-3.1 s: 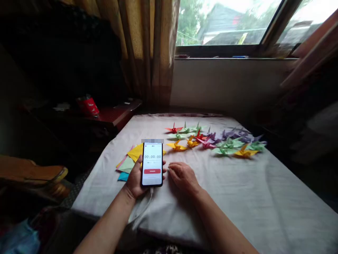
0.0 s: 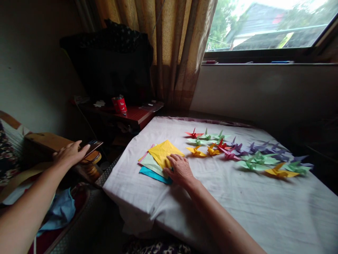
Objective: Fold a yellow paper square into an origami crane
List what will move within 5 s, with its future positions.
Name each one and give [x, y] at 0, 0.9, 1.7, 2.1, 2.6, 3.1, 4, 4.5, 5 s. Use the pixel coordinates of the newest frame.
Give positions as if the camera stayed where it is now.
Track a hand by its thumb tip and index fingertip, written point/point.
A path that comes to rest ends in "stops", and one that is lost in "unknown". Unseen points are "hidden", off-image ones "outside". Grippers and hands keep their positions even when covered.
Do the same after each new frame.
yellow paper square: [165, 153] [165, 153] [175, 141] [177, 137] [189, 153] [192, 163] [193, 166] stops
stack of colored paper squares: [154, 168] [154, 168] [154, 168] [154, 168] [154, 168] [154, 168] [154, 168] [154, 168] [168, 153]
yellow origami crane: [196, 152] [196, 152] [196, 152] [196, 152] [196, 152] [196, 152] [189, 123] [195, 127] [195, 127]
left hand: [92, 143]/[82, 141] [168, 161]/[168, 156] [172, 159]/[171, 149] [171, 151]/[172, 144] [182, 172]/[185, 156] [189, 149]/[189, 146] [189, 124]/[189, 124] [191, 127]/[192, 124] [168, 156]/[168, 149]
right hand: [165, 168]/[166, 158] [194, 162]/[190, 161] [196, 162]/[193, 159] [195, 160]/[191, 151] [203, 164]/[199, 164] [208, 169]/[205, 167] [212, 168]/[207, 165] [213, 167]/[207, 162] [211, 170]/[205, 166]

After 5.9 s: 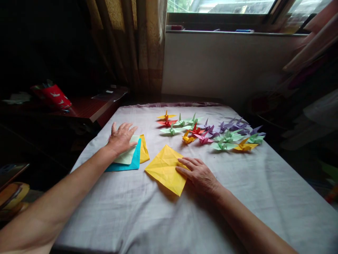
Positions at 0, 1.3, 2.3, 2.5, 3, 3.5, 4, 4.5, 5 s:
yellow paper square: [168, 169] [169, 155] [169, 154] [168, 154] [169, 155] [169, 157] stops
stack of colored paper squares: [126, 153] [119, 151] stops
left hand: [135, 142]/[136, 129] [175, 178]/[175, 161] [174, 180]/[175, 162] [174, 179]/[175, 162] [174, 180]/[176, 164] [158, 187]/[163, 168] [144, 188]/[148, 169] [153, 170]/[152, 156] [153, 163]/[157, 163]
right hand: [184, 173]/[177, 169] [183, 158]/[181, 149] [182, 161]/[177, 161] [180, 164]/[176, 162] [187, 170]/[184, 165] [192, 171]/[188, 164] [197, 171]/[193, 165] [192, 164]/[190, 157] [183, 170]/[182, 158]

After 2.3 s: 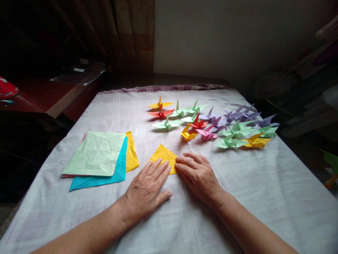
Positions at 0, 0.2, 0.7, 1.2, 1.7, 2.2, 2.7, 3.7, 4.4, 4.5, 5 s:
yellow paper square: [163, 159] [163, 160] [164, 160] [163, 164] [162, 165] [162, 165] [160, 170] [160, 178] [164, 163] stops
left hand: [171, 193]/[172, 169] [171, 193]/[172, 169] [171, 194]/[172, 171] [150, 205]/[156, 179] [131, 209]/[137, 182] [144, 184]/[141, 165] [141, 182]/[146, 181] [144, 187]/[153, 185] [143, 169]/[145, 157] [143, 168]/[143, 154] [146, 170]/[146, 160]
right hand: [180, 168]/[174, 167] [178, 173]/[173, 169] [188, 181]/[183, 172] [193, 181]/[188, 171] [200, 180]/[194, 171] [193, 173]/[191, 161] [184, 191]/[183, 184] [184, 185]/[177, 182] [184, 167]/[184, 171] [185, 165]/[183, 167] [189, 165]/[186, 161]

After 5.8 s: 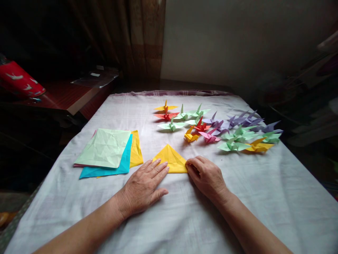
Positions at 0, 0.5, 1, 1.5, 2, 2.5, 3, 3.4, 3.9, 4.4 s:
yellow paper square: [169, 160] [169, 159] [170, 160] [167, 161] [167, 161] [170, 160] [174, 159] [168, 166] [166, 174] [167, 164]
left hand: [167, 191]/[169, 170] [167, 193]/[171, 173] [167, 193]/[171, 172] [149, 194]/[157, 174] [133, 192]/[139, 176] [162, 171]/[161, 151] [149, 164]/[160, 160] [157, 182]/[164, 180] [145, 187]/[156, 183] [151, 170]/[152, 165]
right hand: [188, 164]/[188, 167] [180, 166]/[187, 166] [191, 167]/[195, 159] [193, 167]/[196, 162] [195, 168]/[196, 163] [192, 170]/[194, 164] [196, 173]/[194, 177] [194, 177]/[190, 179] [189, 181]/[180, 179] [187, 173]/[184, 176]

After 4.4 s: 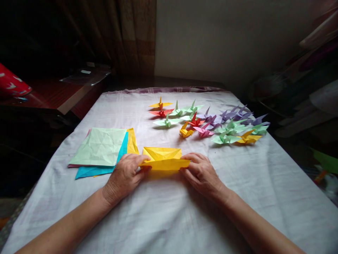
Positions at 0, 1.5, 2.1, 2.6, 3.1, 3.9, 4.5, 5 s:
stack of colored paper squares: [101, 150] [101, 150] [101, 150] [101, 150] [101, 150] [102, 152] [101, 153] [109, 126]
left hand: [148, 166]/[149, 161] [168, 188]/[166, 161] [167, 187]/[171, 165] [159, 187]/[165, 169] [145, 194]/[150, 170] [115, 141]/[116, 129] [115, 143]/[117, 136] [120, 113]/[116, 102]
right hand: [183, 167]/[180, 170] [181, 161]/[184, 167] [174, 164]/[177, 161] [180, 167]/[182, 162] [182, 167]/[182, 163] stops

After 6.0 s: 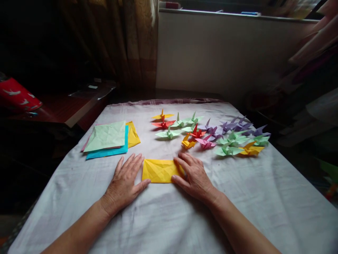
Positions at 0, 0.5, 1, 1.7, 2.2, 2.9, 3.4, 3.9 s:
yellow paper square: [162, 171] [164, 179] [164, 178] [165, 176] [165, 175] [166, 175] [164, 175] [163, 170]
left hand: [147, 179]/[144, 159] [143, 178]/[142, 173] [145, 176]/[146, 169] [149, 172]/[151, 166] [164, 193]/[163, 186] [160, 187]/[163, 181] [159, 189]/[160, 181] [159, 184]/[163, 178]
right hand: [174, 175]/[174, 160] [174, 179]/[173, 159] [171, 184]/[172, 160] [176, 190]/[171, 170] [175, 182]/[172, 169] [187, 178]/[174, 170] [187, 179]/[171, 174] [180, 178]/[171, 175]

